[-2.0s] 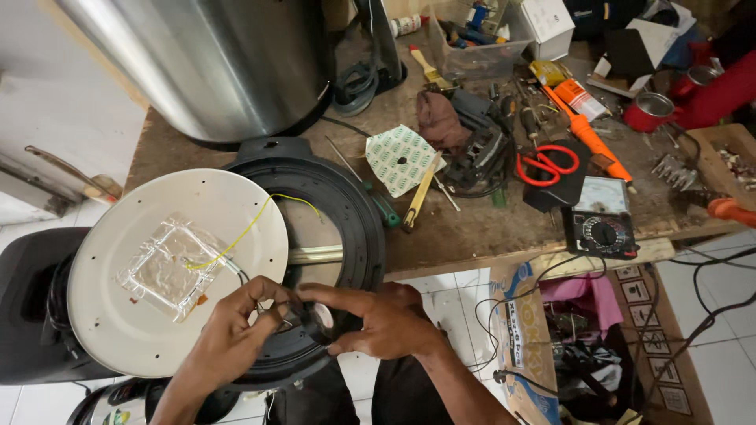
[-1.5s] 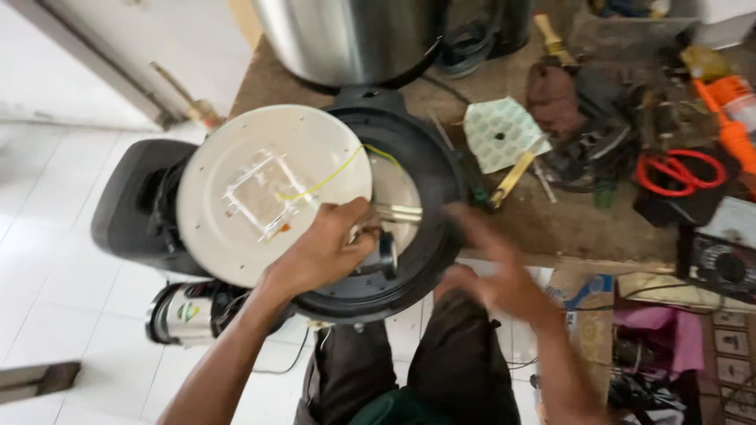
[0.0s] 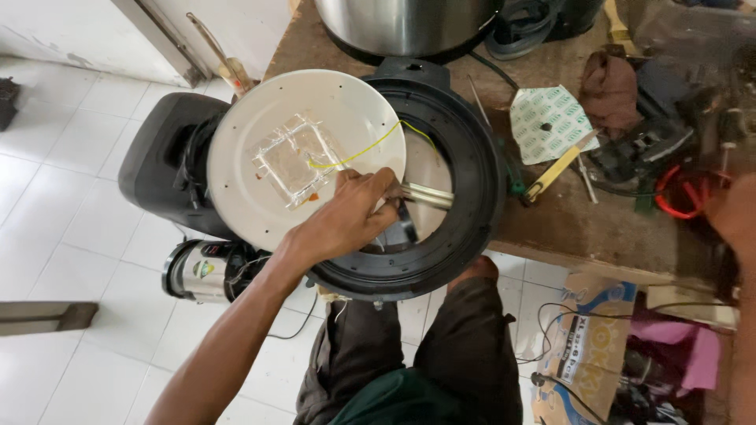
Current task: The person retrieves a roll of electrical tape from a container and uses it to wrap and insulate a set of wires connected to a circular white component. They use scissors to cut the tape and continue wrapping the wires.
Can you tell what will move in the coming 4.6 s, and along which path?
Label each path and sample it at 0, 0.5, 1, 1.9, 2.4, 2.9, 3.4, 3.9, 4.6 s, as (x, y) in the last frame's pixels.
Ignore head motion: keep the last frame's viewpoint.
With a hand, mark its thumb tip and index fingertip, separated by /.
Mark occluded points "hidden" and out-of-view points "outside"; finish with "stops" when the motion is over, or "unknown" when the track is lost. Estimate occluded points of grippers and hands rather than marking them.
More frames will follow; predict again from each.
black electrical tape roll: (404, 222) (403, 235) (398, 236) (416, 234) (414, 253) (410, 261) (413, 266) (386, 226) (386, 226)
red-handled scissors: (691, 189) (670, 197) (622, 221) (493, 285) (494, 290) (478, 284) (482, 283) (554, 226) (556, 201)
left hand: (383, 208)/(388, 205) (393, 227)/(395, 225) (397, 207)/(396, 202) (401, 224)/(404, 218) (398, 236)/(406, 237) (401, 242)/(411, 241) (406, 238)/(415, 234) (367, 204)/(374, 198) (361, 230)/(365, 225)
right hand: (684, 179)/(702, 175) (660, 200)/(704, 186) unknown

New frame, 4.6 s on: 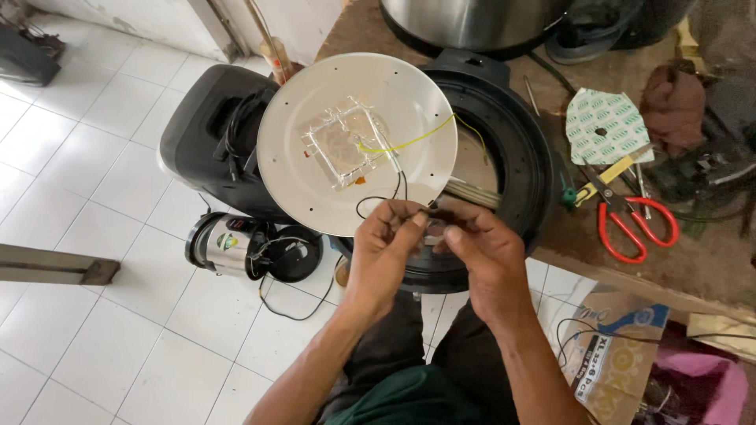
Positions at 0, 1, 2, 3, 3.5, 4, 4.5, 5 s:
thin black wires: (396, 201) (388, 221) (391, 233) stops
left hand: (419, 218)/(423, 213) (378, 260)/(382, 259) (384, 272)/(394, 270) (385, 265)/(389, 266) (382, 263)/(389, 261) (382, 267)/(388, 268) (384, 256)/(383, 260) (381, 259)/(382, 259)
right hand: (451, 228)/(446, 202) (419, 270)/(414, 276) (407, 283)/(402, 284) (410, 265)/(401, 257) (404, 262)/(390, 259) (396, 256)/(388, 251) (400, 255)/(400, 249) (396, 253)/(383, 250)

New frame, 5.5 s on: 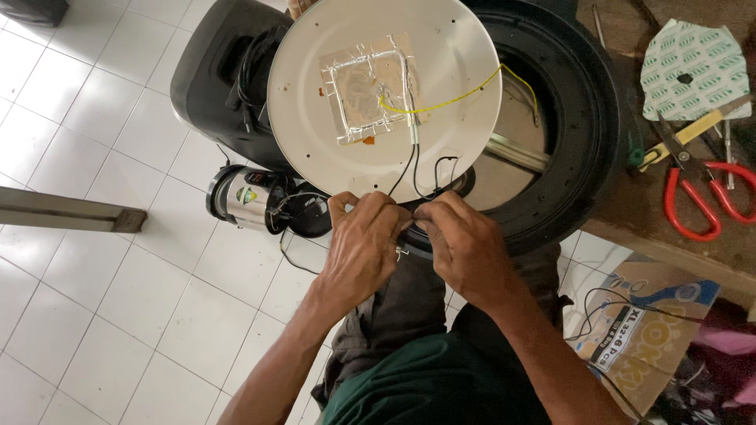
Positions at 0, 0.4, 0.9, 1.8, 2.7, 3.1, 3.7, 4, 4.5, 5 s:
left hand: (403, 219)/(405, 225) (409, 218)/(406, 219) (410, 222)/(412, 228) (412, 219)/(420, 222) (404, 218)/(409, 222) (412, 219)/(422, 223) (413, 224)/(413, 226) (417, 221)/(423, 224) (415, 215)/(416, 224) (407, 222)/(403, 226)
right hand: (428, 217)/(415, 215) (424, 213)/(416, 213) (427, 217)/(417, 210) (433, 201)/(428, 199) (424, 212)/(417, 210) (429, 219)/(428, 216) (431, 225)/(423, 221) (430, 214)/(425, 210) (428, 215)/(431, 204) (419, 214)/(409, 211)

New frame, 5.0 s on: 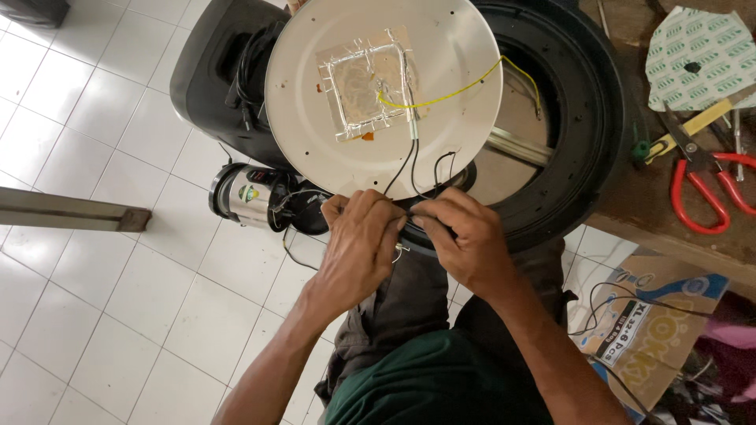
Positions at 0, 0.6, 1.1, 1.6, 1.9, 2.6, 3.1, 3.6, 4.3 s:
thin black wires: (416, 190) (412, 190) (414, 188) (415, 189) (417, 188) (419, 189) (437, 161) (436, 166) (426, 169)
left hand: (406, 219)/(402, 224) (408, 219)/(408, 224) (407, 222)/(415, 224) (407, 220)/(409, 223) (419, 227)/(415, 219) (423, 231)/(412, 231) (445, 168)/(443, 162) (424, 177)/(431, 176) (430, 187)/(426, 189)
right hand: (419, 211)/(409, 208) (417, 232)/(418, 219) (422, 217)/(418, 216) (427, 218)/(415, 215) (433, 217)/(422, 214) (459, 209)/(452, 197) (462, 165)/(462, 148) (453, 166)/(453, 156) (441, 181)/(440, 183)

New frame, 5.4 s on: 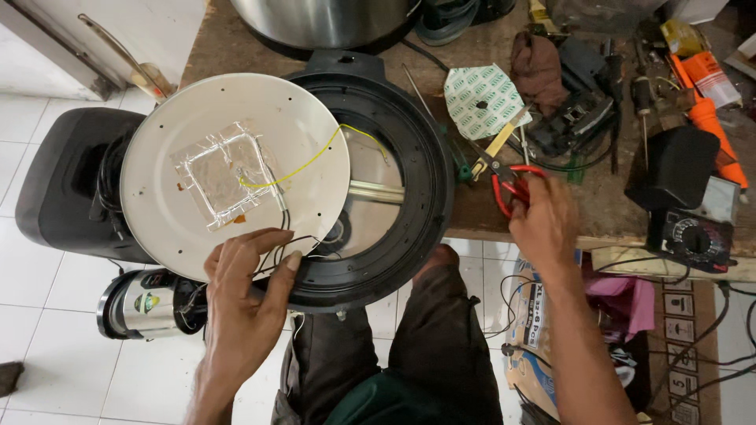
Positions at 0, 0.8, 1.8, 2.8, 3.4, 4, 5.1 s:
black electrical tape roll: (334, 229) (334, 229) (345, 228) (327, 238) (324, 239) (316, 232) (354, 246)
red-handled scissors: (508, 181) (508, 184) (493, 196) stops
round white plate with foil patch: (235, 177) (230, 180) (230, 182) (214, 189) stops
thin black wires: (287, 242) (274, 256) (288, 246) (253, 251) (253, 251) (253, 251) (277, 245)
white paper with green print: (486, 102) (496, 89) (469, 100) stops
left hand: (293, 259)/(289, 239) (235, 266)/(234, 250) (302, 262)/(295, 268) (338, 273)/(304, 216) (317, 266)/(301, 211) (304, 253)/(286, 204) (285, 246)/(292, 245)
right hand: (519, 205)/(523, 183) (516, 203)/(526, 183) (365, 228)/(352, 227) (353, 266)/(344, 236) (341, 264)/(333, 249) (387, 223)/(385, 244) (371, 233)/(362, 216)

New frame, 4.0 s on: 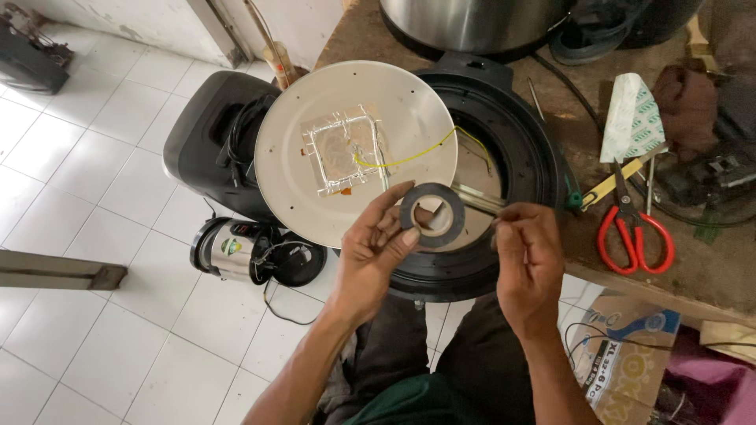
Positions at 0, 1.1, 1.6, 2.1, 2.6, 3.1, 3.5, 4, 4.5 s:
black electrical tape roll: (432, 215) (456, 239) (452, 238) (446, 243) (441, 237) (429, 241) (440, 230) (425, 228) (431, 242)
thin black wires: (385, 191) (395, 218) (386, 220) (387, 209) (378, 216) stops
left hand: (416, 231)/(407, 184) (399, 221)/(404, 222) (401, 236)/(410, 246) (412, 228)/(411, 234) (413, 242)/(410, 211) (412, 241)/(415, 210) (422, 257)/(416, 268) (416, 249)/(413, 222) (416, 254)/(418, 225)
right hand: (502, 224)/(492, 244) (475, 230)/(468, 213) (471, 231)/(463, 216) (467, 242)/(465, 215) (453, 255)/(451, 225) (430, 274)/(428, 236) (430, 267)/(432, 248) (424, 273)/(434, 239) (457, 237)/(460, 222)

